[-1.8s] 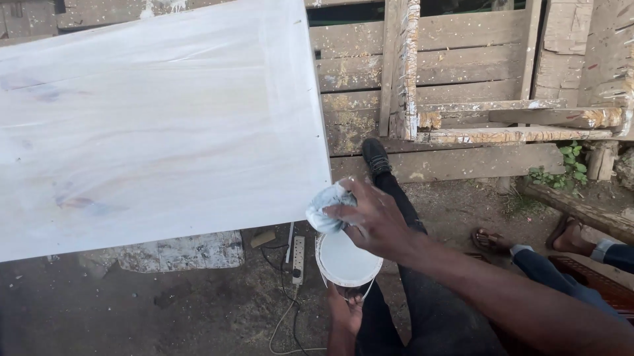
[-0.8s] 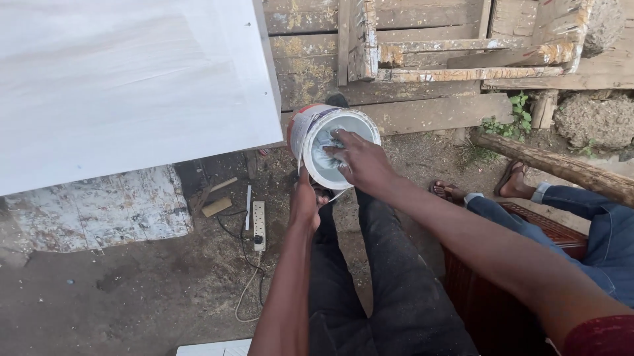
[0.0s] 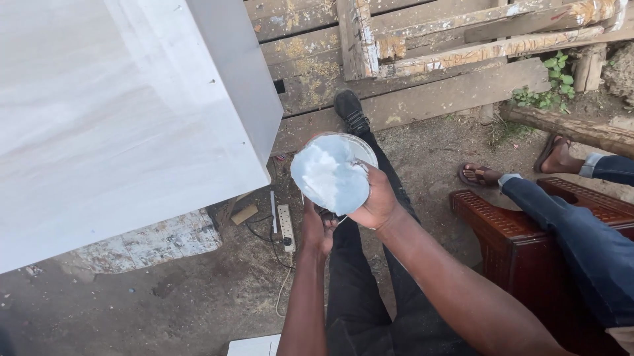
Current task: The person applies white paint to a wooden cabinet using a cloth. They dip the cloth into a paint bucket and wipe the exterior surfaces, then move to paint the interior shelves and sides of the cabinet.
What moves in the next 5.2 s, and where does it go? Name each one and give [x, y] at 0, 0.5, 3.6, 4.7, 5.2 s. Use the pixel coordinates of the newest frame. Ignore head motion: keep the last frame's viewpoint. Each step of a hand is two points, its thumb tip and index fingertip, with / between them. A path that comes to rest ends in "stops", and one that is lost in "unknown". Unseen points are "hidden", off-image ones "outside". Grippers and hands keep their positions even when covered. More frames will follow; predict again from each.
small paint bucket: [342, 170] [325, 199] hidden [290, 256] [270, 264]
paint-soaked light blue cloth: [329, 175] [284, 168] outside [296, 128] [287, 182]
left hand: [303, 187]/[328, 198] [296, 222]/[313, 219] unknown
right hand: [337, 162]/[321, 136] [281, 176]/[274, 148] outside [301, 130]/[294, 129] [294, 177]/[281, 157]

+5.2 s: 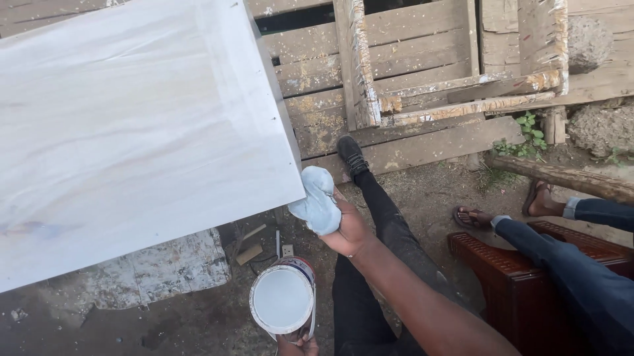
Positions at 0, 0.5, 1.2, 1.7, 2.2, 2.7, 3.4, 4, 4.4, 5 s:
small paint bucket: [283, 297] [287, 294] [302, 311] [302, 312] [307, 321] [305, 321] [297, 289] [312, 241] [310, 254] [280, 300]
paint-soaked light blue cloth: [316, 200] [337, 191] [285, 96] [300, 158] [244, 223] [313, 202] [309, 149] [342, 138] [320, 238] [275, 313]
left hand: [276, 328]/[291, 324] [280, 328]/[295, 316] [306, 337]/[317, 323] [314, 333]/[317, 317] [321, 339]/[321, 320] [321, 338]/[324, 315] [312, 321]/[333, 301] [323, 275]/[347, 256] [324, 289]/[343, 270] [296, 343]/[325, 304]
right hand: [324, 194]/[311, 179] [332, 198]/[330, 175] [288, 107]/[281, 89] [311, 166]/[304, 155] [246, 216]/[239, 228] [309, 201]/[308, 202] [322, 132]/[319, 150] [348, 139]/[333, 124] [326, 238]/[301, 233] [282, 309]/[267, 304]

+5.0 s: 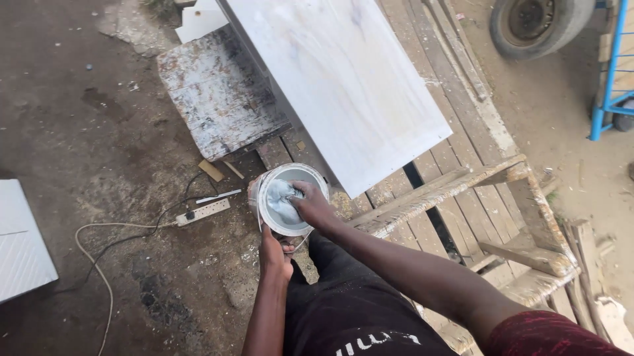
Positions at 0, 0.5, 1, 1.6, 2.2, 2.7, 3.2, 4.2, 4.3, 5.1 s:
small paint bucket: [289, 200] [305, 186] [271, 208] [233, 231] [246, 225] [241, 235] [244, 234] [264, 226] [267, 223] [285, 214]
paint-soaked light blue cloth: [284, 199] [380, 165] [392, 146] [443, 123] [431, 106] [425, 96] [401, 94] [461, 134] [472, 157] [461, 147]
left hand: [269, 217]/[289, 231] [273, 196]/[293, 210] [250, 223]/[264, 222] [218, 250]/[230, 253] [236, 246]/[244, 242] [227, 254]/[240, 258] [233, 257]/[241, 256] [251, 247]/[260, 245] [253, 244]/[261, 246] [275, 232]/[281, 232]
right hand: [292, 202]/[286, 192] [394, 159]/[383, 151] [389, 156]/[390, 144] [435, 137]/[439, 127] [429, 115]/[430, 105] [417, 107]/[423, 95] [402, 107]/[399, 97] [459, 139]/[460, 126] [471, 156]/[474, 143] [459, 150]/[465, 148]

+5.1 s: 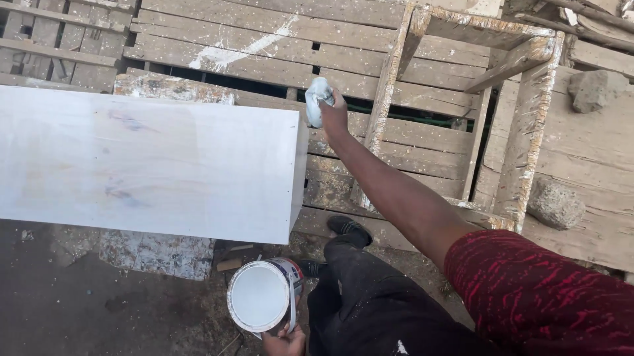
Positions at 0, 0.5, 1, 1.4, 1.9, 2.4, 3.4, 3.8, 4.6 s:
small paint bucket: [263, 295] [260, 308] [236, 334] [220, 352] [207, 314] [212, 273] [207, 244] [201, 246] [187, 255]
paint-soaked light blue cloth: [318, 101] [298, 250] [235, 312] [225, 332] [223, 281] [165, 161] [176, 129] [167, 216] [145, 104]
left hand: [266, 320]/[275, 307] [258, 335]/[268, 323] outside outside [184, 338]/[216, 329] [199, 299]/[218, 288] [191, 269]/[211, 261] [185, 270]/[207, 263] [165, 277]/[189, 270]
right hand: [317, 107]/[323, 95] [294, 249]/[297, 232] [248, 319]/[248, 317] [227, 338]/[221, 328] [218, 270]/[212, 264] [174, 163]/[163, 158] [190, 138]/[176, 132] [175, 208]/[163, 209] [157, 107]/[142, 99]

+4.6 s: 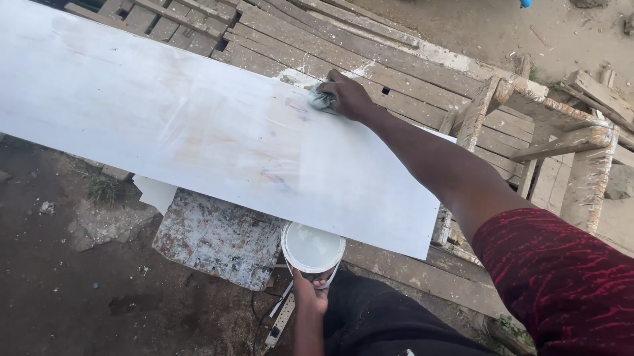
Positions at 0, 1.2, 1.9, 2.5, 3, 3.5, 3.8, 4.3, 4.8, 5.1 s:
small paint bucket: [313, 248] [299, 267] [277, 338] outside [253, 326] [232, 293] [178, 288] [75, 284] [104, 252] [135, 243]
paint-soaked light blue cloth: [321, 97] [428, 265] [320, 237] [391, 271] [247, 225] [309, 240] [140, 192] [279, 212] [113, 246] [135, 236]
left hand: [293, 266]/[308, 265] [286, 289]/[298, 288] outside outside outside/[258, 348] [213, 320]/[231, 314] [155, 306]/[171, 313] [45, 300]/[61, 313] [62, 262]/[88, 280] [89, 245]/[123, 266]
right hand: [331, 102]/[320, 92] [432, 266]/[435, 246] [328, 244]/[322, 237] [392, 273]/[392, 265] [255, 225]/[254, 216] [309, 239]/[323, 231] [148, 195]/[149, 181] [271, 219]/[278, 211] [120, 256]/[111, 254] [140, 247]/[136, 238]

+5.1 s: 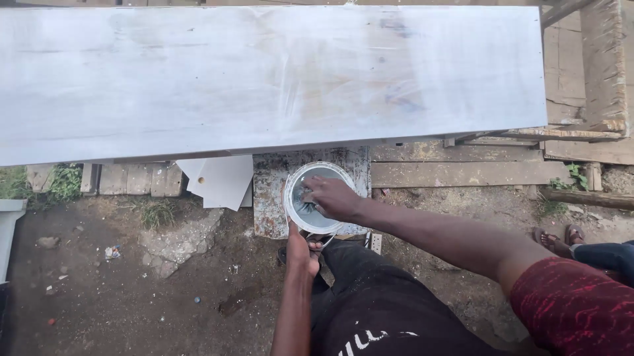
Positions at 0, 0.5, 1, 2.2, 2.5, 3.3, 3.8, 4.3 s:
small paint bucket: [320, 198] [346, 183] [340, 193] [313, 213] [314, 212] [305, 228] [313, 218] [304, 227]
paint-soaked light blue cloth: [309, 196] [362, 177] [387, 42] [380, 103] [360, 8] [411, 71] [394, 14] [458, 156]
left hand: [287, 213]/[315, 223] [322, 194]/[338, 209] [314, 206]/[325, 214] [294, 232]/[310, 233] [293, 230]/[307, 233] [288, 245]/[302, 246] [292, 235]/[306, 237] [285, 241]/[300, 244]
right hand: [319, 203]/[310, 197] [372, 166]/[361, 164] [398, 59]/[388, 39] [390, 106]/[383, 91] [370, 31]/[361, 14] [417, 82]/[415, 68] [395, 41]/[393, 28] [460, 156]/[470, 145]

